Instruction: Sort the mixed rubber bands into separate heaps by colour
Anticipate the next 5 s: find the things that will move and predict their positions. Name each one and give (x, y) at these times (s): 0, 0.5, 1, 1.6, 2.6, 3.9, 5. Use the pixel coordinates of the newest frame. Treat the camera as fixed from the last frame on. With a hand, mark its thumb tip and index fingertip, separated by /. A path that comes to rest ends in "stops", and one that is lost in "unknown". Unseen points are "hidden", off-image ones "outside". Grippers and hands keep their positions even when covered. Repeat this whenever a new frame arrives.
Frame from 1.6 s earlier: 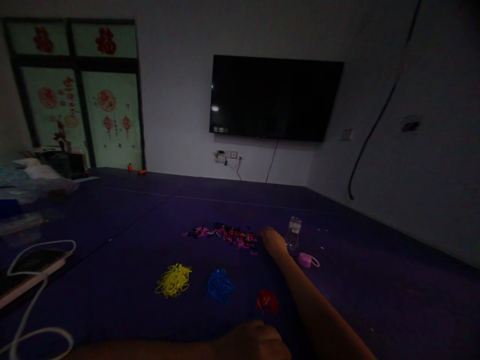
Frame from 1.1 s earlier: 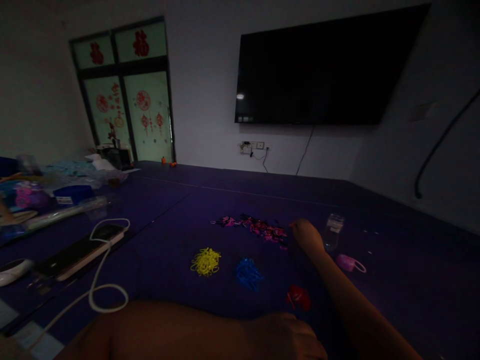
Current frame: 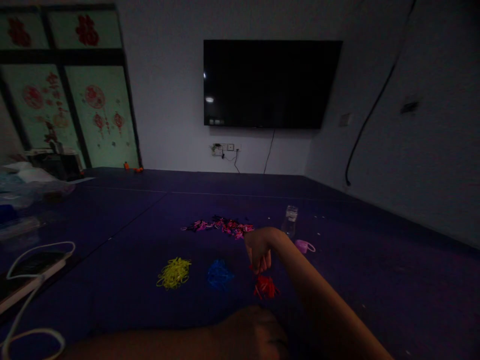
left hand: outside (282, 359)/(281, 346) (264, 328)/(267, 291) (272, 341)/(272, 296) (269, 345)/(274, 299) stops
right hand: (256, 277)/(258, 275) (261, 281)/(262, 271) (249, 237)/(251, 242) (259, 231)/(250, 222) (257, 234)/(246, 229) (255, 229)/(248, 226) (252, 227)/(249, 228)

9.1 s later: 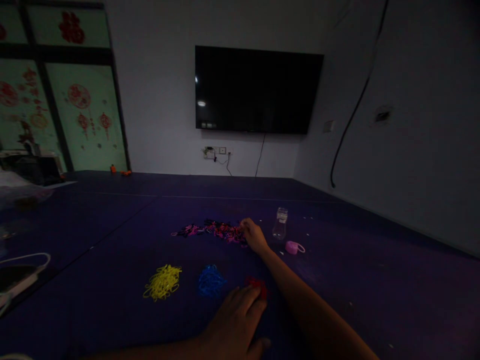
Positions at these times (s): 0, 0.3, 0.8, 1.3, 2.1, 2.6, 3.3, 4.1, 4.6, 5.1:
right hand: (242, 227)/(240, 227) (241, 231)/(239, 233) (244, 234)/(233, 228) (241, 235)/(232, 232) (241, 227)/(236, 225) (241, 231)/(236, 231) (240, 229)/(235, 230) (240, 235)/(236, 236) (237, 227)/(234, 232) unknown

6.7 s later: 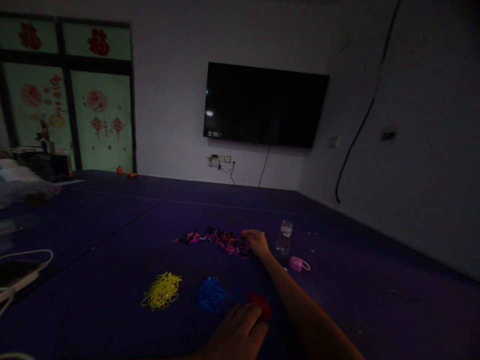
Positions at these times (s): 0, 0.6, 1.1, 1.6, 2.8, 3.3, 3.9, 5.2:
bunch of red rubber bands: (247, 236) (256, 232) (259, 234) (240, 240) (242, 237) (252, 238) (252, 236) hidden
left hand: (269, 352)/(267, 329) (270, 358)/(268, 329) outside/(268, 329) (268, 358)/(267, 328) (267, 355)/(266, 329) (267, 357)/(267, 329) outside/(267, 329) (268, 354)/(267, 330)
right hand: (243, 232)/(241, 237) (255, 226)/(254, 229) (260, 225)/(256, 229) (239, 240)/(238, 242) (240, 234)/(240, 238) (252, 230)/(255, 233) (251, 223)/(252, 236) (242, 245)/(238, 246)

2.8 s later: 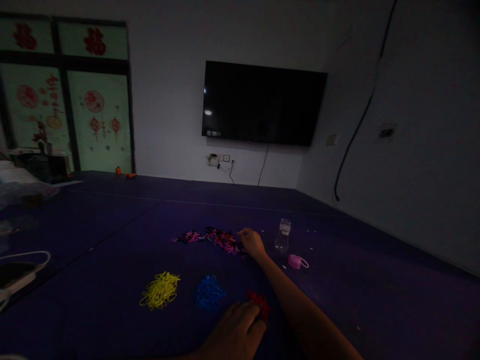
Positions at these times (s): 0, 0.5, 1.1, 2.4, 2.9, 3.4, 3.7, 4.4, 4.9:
bunch of red rubber bands: (241, 236) (251, 236) (251, 234) hidden (246, 234) (251, 236) (254, 236) (245, 245) (245, 239)
left hand: (266, 354)/(265, 327) (266, 355)/(266, 327) outside/(266, 327) (267, 352)/(266, 328) (264, 346)/(264, 328) (263, 346)/(264, 327) (264, 348)/(265, 328) (264, 343)/(263, 329) (260, 334)/(263, 328)
right hand: (239, 232)/(239, 237) (251, 229)/(254, 232) (250, 222)/(250, 235) (241, 244)/(237, 245) (245, 232)/(243, 235) unknown

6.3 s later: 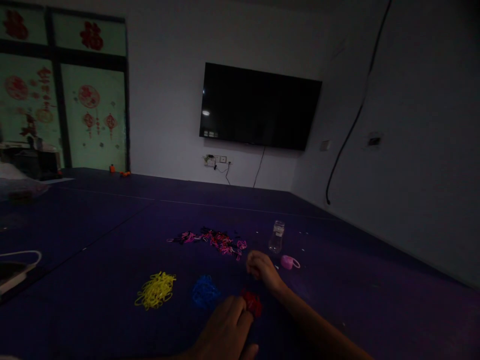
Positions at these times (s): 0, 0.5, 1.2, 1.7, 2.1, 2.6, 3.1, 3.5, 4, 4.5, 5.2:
bunch of red rubber bands: (251, 271) (247, 287) (249, 298) hidden hidden hidden hidden hidden hidden hidden hidden
left hand: (253, 353)/(251, 326) (256, 358)/(254, 331) outside/(262, 345) (259, 342)/(258, 341) (259, 343)/(258, 343) (259, 345)/(259, 341) (258, 343)/(258, 337) (257, 346)/(256, 342) stops
right hand: (249, 261)/(249, 264) (246, 265)/(240, 273) (248, 257)/(238, 270) (232, 240)/(230, 242) (228, 249)/(223, 246) (229, 246)/(226, 248) (235, 243)/(233, 244) (239, 239)/(238, 242) (235, 238)/(233, 241) (237, 235)/(234, 241) (236, 242)/(233, 243)

